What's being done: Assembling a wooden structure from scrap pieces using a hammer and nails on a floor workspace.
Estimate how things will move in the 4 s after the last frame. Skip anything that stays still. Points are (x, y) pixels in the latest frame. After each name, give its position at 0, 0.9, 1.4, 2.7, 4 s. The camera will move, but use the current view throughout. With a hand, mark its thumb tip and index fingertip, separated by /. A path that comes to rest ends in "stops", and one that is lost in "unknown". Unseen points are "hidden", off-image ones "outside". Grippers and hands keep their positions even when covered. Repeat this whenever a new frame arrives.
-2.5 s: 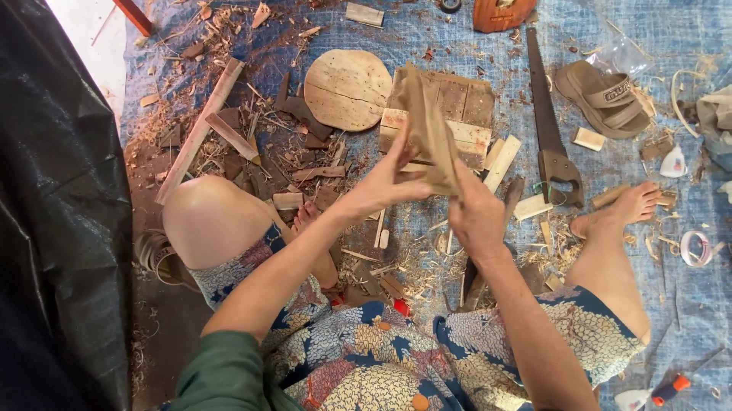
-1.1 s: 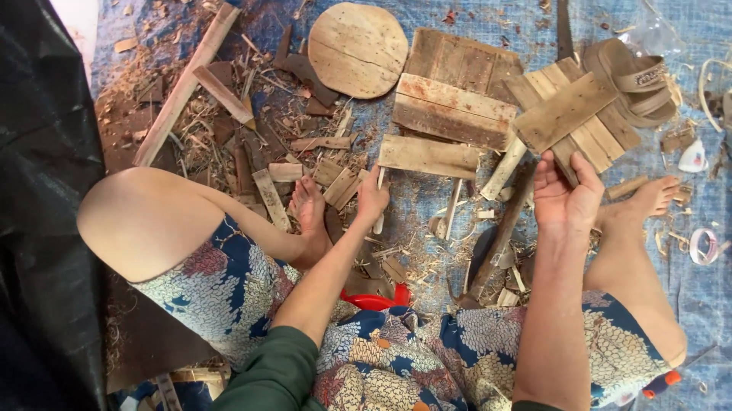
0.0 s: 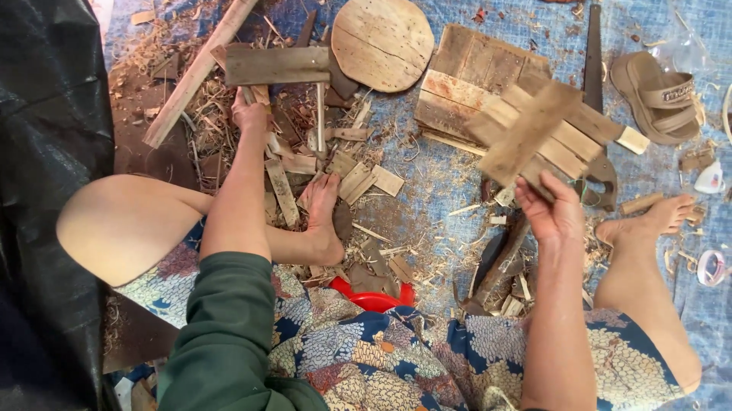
long brown wooden plank: (528, 134) (474, 145) (474, 140) (481, 128) (470, 141)
dark flat wooden slat: (578, 112) (505, 115) (508, 110) (523, 100) (511, 120)
grey-brown wooden slat: (512, 169) (454, 161) (453, 160) (482, 160) (463, 170)
narrow tan wooden slat: (560, 158) (498, 157) (502, 155) (506, 140) (488, 161)
light tan wooden slat: (575, 139) (506, 140) (508, 134) (521, 123) (503, 145)
claw hammer: (506, 253) (506, 253) (506, 253) (586, 256) (540, 316)
left hand: (258, 109)/(240, 88) (249, 95)/(225, 86) (450, 177)/(454, 188) (451, 158)/(456, 169) (438, 171)/(438, 181)
right hand: (546, 173)/(544, 177) (505, 180)/(507, 181) (510, 181)/(510, 179) (528, 249)/(545, 255) (499, 250)/(514, 241)

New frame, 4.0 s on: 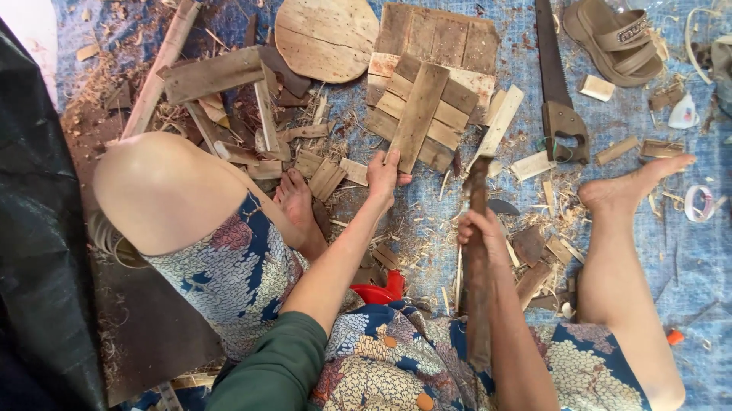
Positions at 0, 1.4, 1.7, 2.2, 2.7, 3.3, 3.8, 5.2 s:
long brown wooden plank: (417, 116) (405, 119) (405, 118) (407, 115) (402, 126) (410, 144) (410, 138) (409, 155)
dark flat wooden slat: (451, 90) (428, 81) (427, 80) (431, 78) (425, 89) (436, 111) (434, 106) (437, 126)
grey-brown wooden slat: (409, 140) (404, 140) (406, 141) (340, 204) stops
narrow tan wooden slat: (437, 132) (425, 118) (426, 117) (428, 122) (420, 135) (433, 157) (341, 161) (341, 161)
light tan wooden slat: (448, 115) (433, 103) (433, 102) (436, 101) (431, 113) (438, 134) (433, 127) (357, 150)
claw hammer: (477, 245) (457, 190) (474, 178) (455, 208) (464, 207) (463, 210) (442, 221) (455, 216)
left hand: (393, 151)/(395, 161) (399, 156)/(407, 165) (400, 156)/(407, 168) (399, 156)/(404, 164) (398, 168)/(404, 177) (397, 180)/(404, 190) (399, 176)/(408, 187) (394, 194)/(400, 204)
right hand: (462, 215)/(475, 205) (445, 183)/(458, 182) (463, 176)/(472, 172) (445, 210)/(452, 202) (456, 201)/(463, 198) (451, 203)/(456, 195) (434, 225)/(440, 217) (441, 221)/(449, 209)

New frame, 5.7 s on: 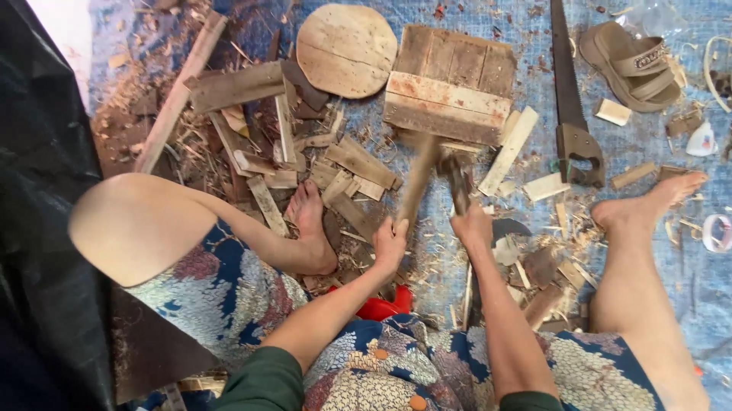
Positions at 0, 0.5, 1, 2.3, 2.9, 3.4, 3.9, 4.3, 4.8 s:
long brown wooden plank: (417, 183) (422, 193) (423, 173) (423, 181) (410, 215) (391, 192) (415, 197) (469, 232) (438, 215)
dark flat wooden slat: (435, 144) (440, 152) (453, 144) (455, 153) (433, 186) (433, 127) (476, 121) (577, 153) (509, 117)
claw hammer: (465, 215) (501, 200) (487, 213) (490, 217) (456, 234) (442, 232) (435, 276) stops
left hand: (400, 218)/(403, 229) (413, 236)/(420, 240) (400, 201)/(401, 211) (410, 208)/(409, 213) (399, 222)/(403, 241) (375, 234)/(369, 247) (393, 242)/(384, 262) (420, 243)/(417, 288) (451, 224)/(466, 228)
right hand: (459, 216)/(470, 203) (488, 192)/(495, 185) (475, 206)/(481, 203) (481, 197)/(494, 192) (445, 223)/(447, 225) (427, 223)/(430, 223) (479, 168)/(473, 120) (482, 211)/(528, 133) (503, 196)/(543, 110)

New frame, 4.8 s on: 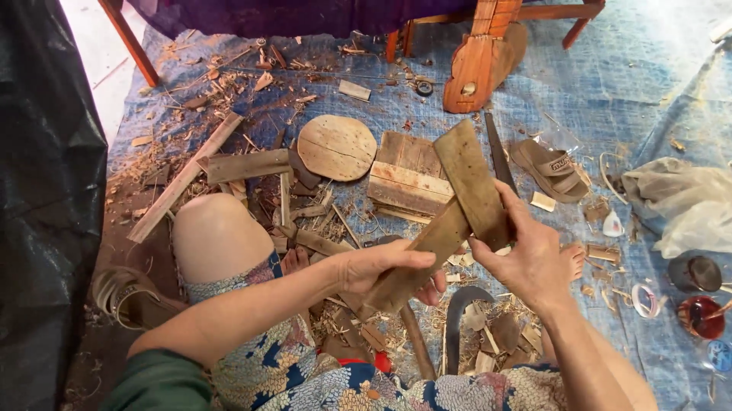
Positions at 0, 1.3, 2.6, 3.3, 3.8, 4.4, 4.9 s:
long brown wooden plank: (421, 257) (429, 205) (440, 220) (444, 208) (431, 243) (354, 191) (362, 177)
dark flat wooden slat: (472, 183) (503, 208) (450, 189) (456, 177) (462, 192) (525, 220) (495, 220)
left hand: (433, 261)/(443, 270) (409, 212)/(413, 183) (427, 262)/(425, 231) (424, 252)/(423, 221) (436, 271)/(439, 261) (350, 224)/(360, 221) (346, 206)/(344, 184)
right hand: (472, 243)/(496, 179) (525, 214)/(496, 188) (442, 245)/(437, 258) (433, 255)/(431, 231) (450, 239)/(453, 211) (518, 270)/(508, 261) (486, 253)/(468, 237)

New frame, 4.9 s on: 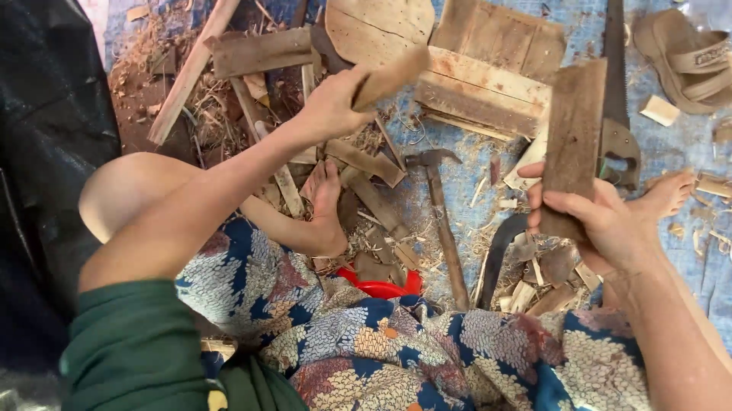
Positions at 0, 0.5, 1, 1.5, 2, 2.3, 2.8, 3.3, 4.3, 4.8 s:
long brown wooden plank: (387, 80) (387, 150) (379, 128) stops
dark flat wooden slat: (573, 148) (555, 153) (555, 145) (546, 158) (527, 127) (511, 139) (506, 136) (508, 116) (399, 139) (360, 140)
narrow tan wooden slat: (359, 160) (366, 162) (370, 163) (380, 157) (355, 139) (355, 139) (355, 139) (355, 139) hidden hidden
claw hammer: (444, 225) (444, 225) (444, 225) (444, 225) (444, 225) (444, 225) (444, 225) (444, 225) (444, 225) (423, 230)
left hand: (370, 116)/(369, 85) (372, 150)/(392, 133) (347, 151)/(353, 144) (357, 143)/(363, 140) (483, 110)/(490, 122) (502, 141)/(516, 142) (493, 138)/(504, 126) (439, 123)/(446, 110) (378, 110)/(371, 91) (334, 112)/(324, 100)
right hand: (548, 195)/(526, 169) (534, 192)/(515, 176) (533, 186)/(514, 168) (546, 175)/(517, 169) (530, 174)/(539, 140) (537, 179)/(537, 143) (503, 188)/(522, 144) (535, 157)/(534, 121) (497, 190)/(494, 185) (414, 245)/(432, 238)

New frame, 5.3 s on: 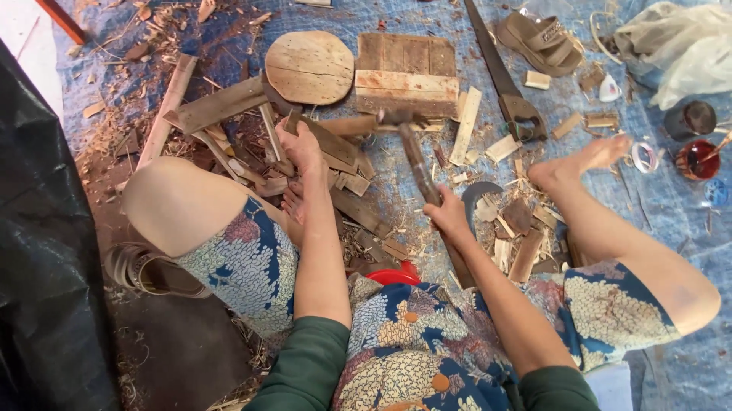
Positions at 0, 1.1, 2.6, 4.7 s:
dark flat wooden slat: (325, 139) (341, 144) hidden hidden
claw hammer: (432, 194) (553, 176) (567, 161) (567, 161)
pale wooden strip: (464, 126) (464, 126) (491, 89) (380, 122)
square wooden plank panel: (407, 75) (407, 75) (402, 94) (420, 70)
left hand: (300, 118)/(288, 113) (323, 115)/(299, 105) (364, 110)/(350, 121) (376, 108)/(366, 106)
right hand: (427, 207)/(430, 197) (511, 179)/(523, 168) (501, 120)/(505, 105) (502, 211)/(486, 168)

